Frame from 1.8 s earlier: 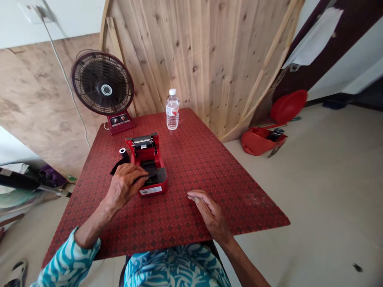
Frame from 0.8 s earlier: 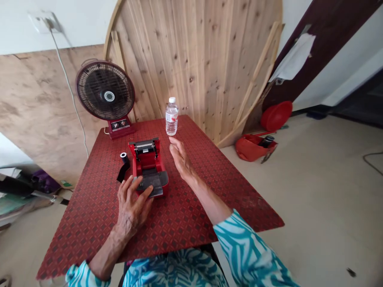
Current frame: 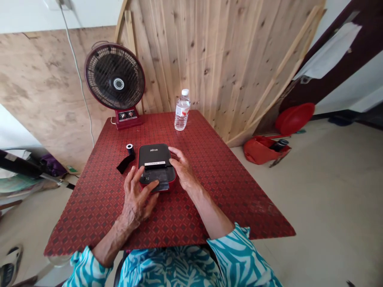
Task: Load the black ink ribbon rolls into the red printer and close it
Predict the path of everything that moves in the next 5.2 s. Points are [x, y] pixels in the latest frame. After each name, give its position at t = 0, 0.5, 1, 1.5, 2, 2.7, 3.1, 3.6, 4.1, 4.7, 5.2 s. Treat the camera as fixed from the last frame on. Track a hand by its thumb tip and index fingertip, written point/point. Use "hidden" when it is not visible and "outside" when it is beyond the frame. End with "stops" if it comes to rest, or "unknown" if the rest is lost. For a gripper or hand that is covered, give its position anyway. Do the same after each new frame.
black ink ribbon roll: [156, 161] [156, 161] [156, 161] [156, 161] [156, 161] [156, 161] [155, 158] [155, 157] [106, 144] [117, 156] [117, 155]
left hand: [154, 192]/[158, 183] [146, 180]/[145, 166] [148, 184]/[146, 170] [141, 171]/[140, 160] [141, 172]/[141, 159] [142, 166]/[141, 159] [151, 160]/[155, 159] [153, 160]/[155, 156] [107, 148]/[103, 139] [119, 152]/[118, 145] [128, 146]/[124, 143]
right hand: [169, 159]/[167, 148] [170, 160]/[166, 148] [170, 161]/[166, 150] [170, 160]/[167, 150] [179, 157]/[174, 150] [176, 158]/[170, 154] [174, 159]/[168, 154] stops

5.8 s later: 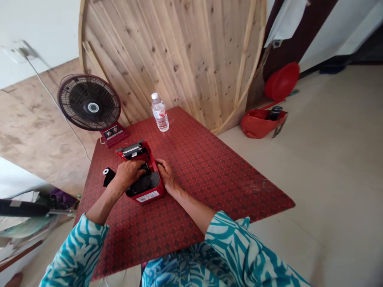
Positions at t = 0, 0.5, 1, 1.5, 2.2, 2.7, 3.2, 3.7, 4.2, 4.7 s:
left hand: [144, 170]/[146, 165] [139, 179]/[140, 172] [144, 191]/[147, 191] [144, 198]/[145, 193] [131, 191]/[131, 181] [127, 186]/[126, 175] stops
right hand: [159, 165]/[153, 161] [159, 165]/[154, 161] [159, 166]/[154, 162] [146, 141]/[141, 148] [155, 167]/[151, 159] [160, 167]/[155, 162] stops

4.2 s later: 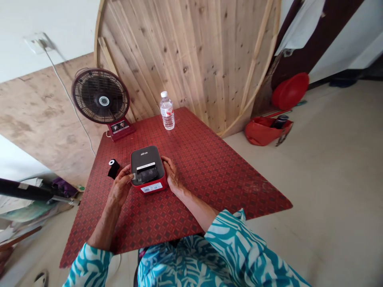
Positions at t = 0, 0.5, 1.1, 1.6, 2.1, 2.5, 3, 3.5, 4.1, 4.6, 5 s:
black ink ribbon roll: [114, 166] [114, 166] [114, 166] [114, 166] [114, 166] [114, 166] [113, 166] [134, 161] [147, 165] stops
black ink ribbon roll: [147, 165] [147, 165] [145, 162] [146, 161] [122, 156] [124, 159] stops
left hand: [133, 175]/[133, 165] [134, 175]/[133, 166] [146, 162]/[151, 160] [146, 165]/[149, 156] [122, 158]/[121, 154] [111, 157]/[110, 155] [114, 167]/[113, 163] [134, 165]/[136, 155] [149, 167]/[154, 166] [145, 167]/[149, 169] [148, 180]/[152, 180]

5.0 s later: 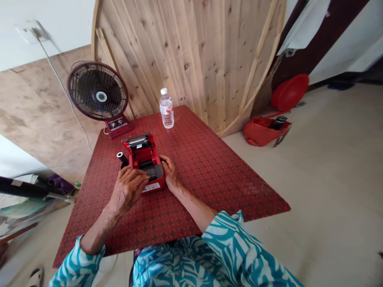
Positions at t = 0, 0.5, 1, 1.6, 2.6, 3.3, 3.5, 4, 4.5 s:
black ink ribbon roll: [145, 164] [144, 164] [144, 164] [144, 164] [144, 164] [145, 160] [145, 160] [145, 159] [100, 153]
left hand: [146, 180]/[150, 180] [145, 184]/[151, 182] [143, 185]/[145, 176] [130, 176]/[135, 168] [132, 175]/[133, 166] [144, 156]/[150, 155] [147, 157]/[152, 157] [147, 162]/[151, 157] [100, 154]/[97, 150]
right hand: [163, 162]/[158, 157] [156, 133]/[151, 132] [157, 156]/[154, 150] [158, 156]/[154, 150] [161, 158]/[158, 154] stops

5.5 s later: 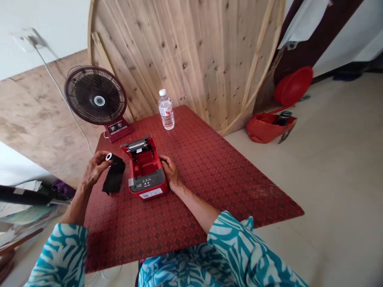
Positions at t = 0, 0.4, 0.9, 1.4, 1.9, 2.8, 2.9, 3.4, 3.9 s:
black ink ribbon roll: [113, 159] [145, 163] [147, 167] [146, 170] [140, 167] stops
left hand: [113, 160]/[112, 156] [148, 168]/[148, 161] [148, 166]/[149, 163] [144, 178]/[146, 178] [144, 193]/[149, 189] [131, 184]/[134, 174] [132, 184]/[136, 174] [131, 185]/[136, 176] [126, 180]/[127, 172]
right hand: [163, 162]/[157, 157] [162, 162]/[157, 157] [162, 161]/[157, 157] [163, 162]/[157, 157] [160, 151]/[158, 147] [157, 158]/[155, 151] stops

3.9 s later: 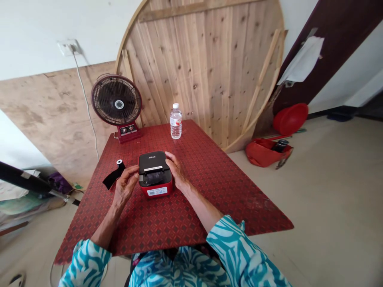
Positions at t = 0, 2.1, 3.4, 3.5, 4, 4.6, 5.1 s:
black ink ribbon roll: [158, 162] [158, 162] [131, 148] [125, 149] [133, 156] stops
left hand: [137, 174]/[138, 168] [141, 174]/[139, 163] [127, 156]/[124, 149] [122, 154]/[118, 149] [132, 159]/[129, 156] [124, 166]/[123, 163] [126, 163]/[123, 159]
right hand: [166, 159]/[164, 153] [171, 166]/[166, 161] stops

